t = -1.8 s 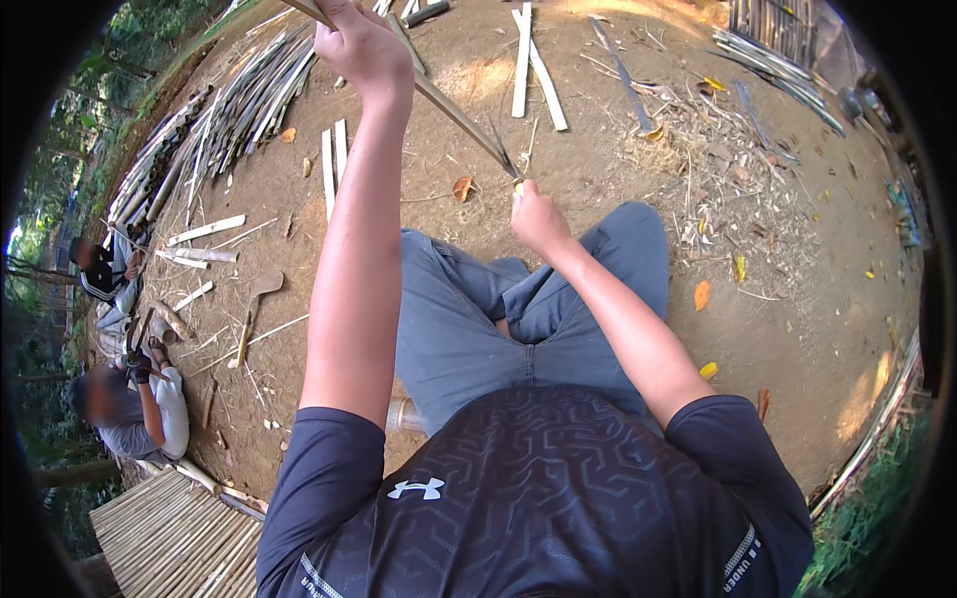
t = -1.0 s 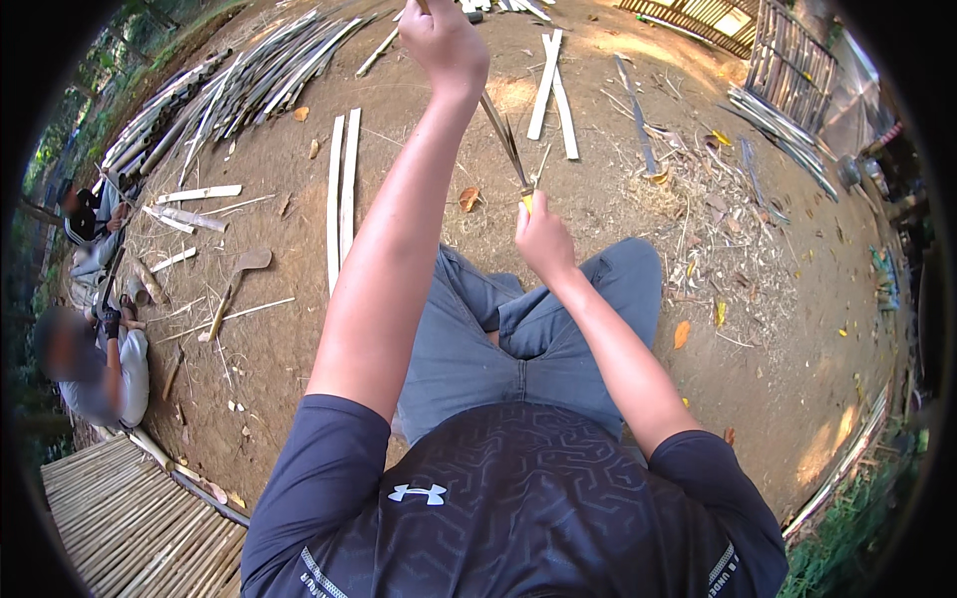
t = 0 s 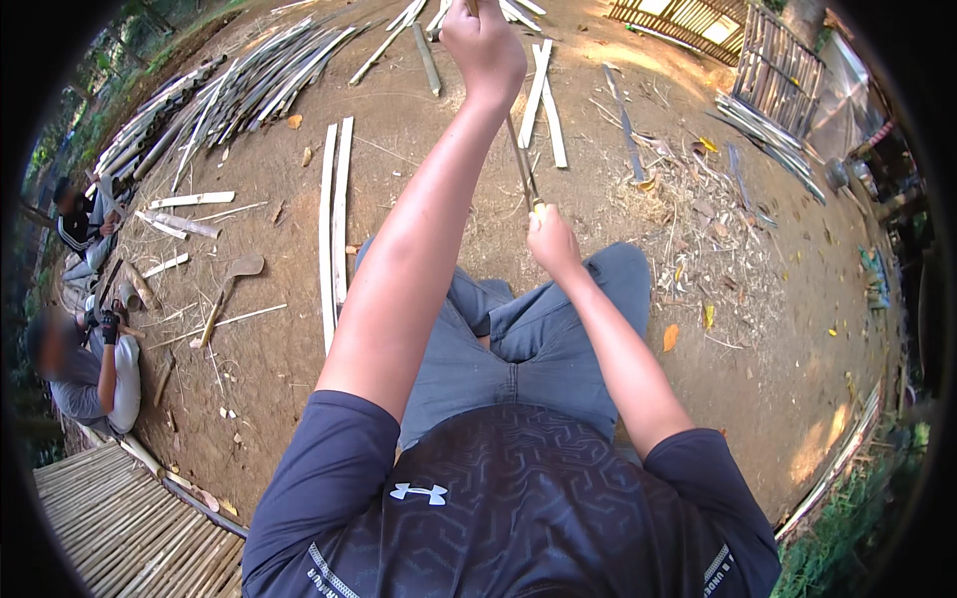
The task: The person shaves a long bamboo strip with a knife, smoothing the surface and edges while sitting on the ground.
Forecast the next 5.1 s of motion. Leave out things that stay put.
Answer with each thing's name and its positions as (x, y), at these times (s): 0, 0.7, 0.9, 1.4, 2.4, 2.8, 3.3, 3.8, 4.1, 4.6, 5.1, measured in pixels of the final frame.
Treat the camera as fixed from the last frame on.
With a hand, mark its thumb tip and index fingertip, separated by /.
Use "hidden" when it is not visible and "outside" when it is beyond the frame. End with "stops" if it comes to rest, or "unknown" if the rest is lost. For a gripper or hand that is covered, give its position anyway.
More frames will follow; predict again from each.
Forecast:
long bamboo strip: (510, 124) (469, 112) (486, 112) (493, 110) (426, 126) (394, 153) (385, 156) (386, 156) (372, 164) (372, 167) (375, 152)
yellow-handled knife: (534, 191) (527, 176) (516, 165) (514, 181) (493, 197) (480, 204) (478, 201) (473, 197) (430, 203) (435, 202) (475, 200)
left hand: outside/(498, 8) outside/(433, 11) outside/(453, 11) outside (329, 50)/(362, 94) (278, 97)/(317, 131) (258, 119)/(302, 144) (248, 120)/(291, 147) (251, 118)/(296, 147) (258, 112)/(298, 139) (261, 106)/(299, 139)
right hand: (535, 214)/(547, 216) (537, 206)/(542, 209) (522, 185)/(527, 186) (520, 187)/(528, 187) (502, 212)/(506, 221) (480, 219)/(486, 226) (478, 223)/(485, 230) (466, 218)/(475, 225) (468, 219)/(476, 228) (477, 212)/(487, 221) (472, 217)/(485, 219)

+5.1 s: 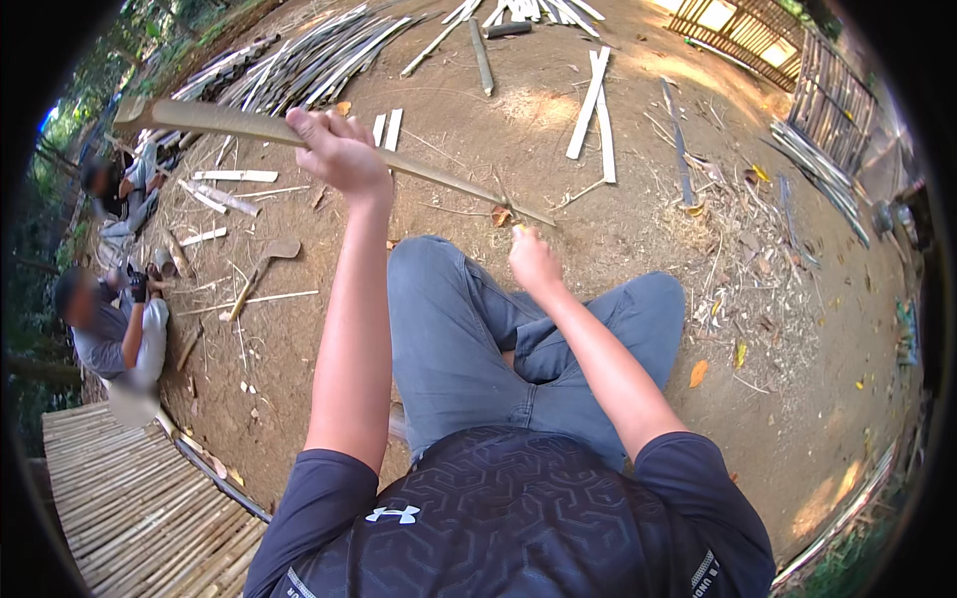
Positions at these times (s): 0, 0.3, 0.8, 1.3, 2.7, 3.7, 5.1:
long bamboo strip: (401, 163) (397, 161) (402, 161) (402, 161) (378, 152) (375, 169) (379, 156)
yellow-handled knife: (510, 212) (510, 212) (504, 203) (497, 198) (483, 199) (494, 203) (506, 202)
left hand: (282, 111)/(322, 145) (292, 100)/(331, 131) (300, 96)/(339, 121) (300, 95)/(340, 116) (275, 109)/(306, 130) (260, 136)/(290, 149) (284, 107)/(315, 122)
right hand: (505, 230)/(519, 232) (518, 226)/(531, 231) (511, 219)/(529, 227) (515, 222)/(530, 228) (488, 216)/(503, 225) (491, 220)/(507, 229) (519, 216)/(520, 236)

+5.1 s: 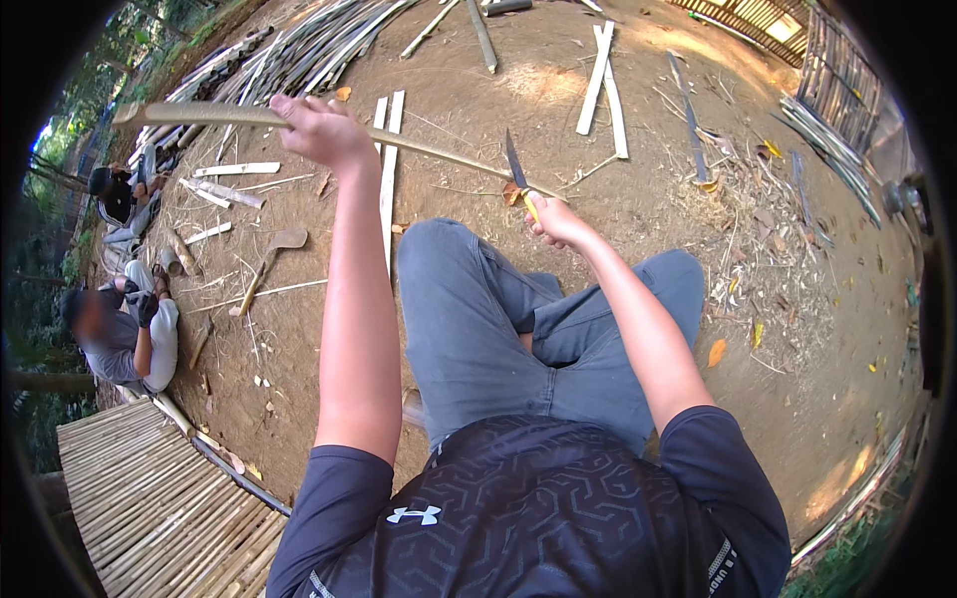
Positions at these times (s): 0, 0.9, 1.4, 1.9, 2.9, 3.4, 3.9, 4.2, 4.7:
long bamboo strip: (386, 138) (429, 108) (430, 112) (418, 109) (397, 117) (408, 110) (393, 121) (414, 106) (398, 117)
yellow-handled knife: (520, 179) (537, 174) (536, 180) (547, 171) (521, 178) (548, 161) (520, 174) (567, 131) (530, 180)
left hand: (280, 93)/(314, 106) (306, 40)/(344, 61) (305, 42)/(340, 64) (304, 50)/(335, 70) (289, 66)/(319, 80) (295, 62)/(326, 78) (280, 73)/(312, 87) (292, 62)/(323, 82) (279, 74)/(311, 90)
right hand: (534, 194)/(536, 215) (539, 188)/(543, 209) (538, 188)/(552, 200) (556, 175)/(561, 195) (531, 182)/(543, 192) (554, 166)/(557, 188) (528, 186)/(531, 207) (551, 150)/(557, 167) (534, 186)/(533, 214)

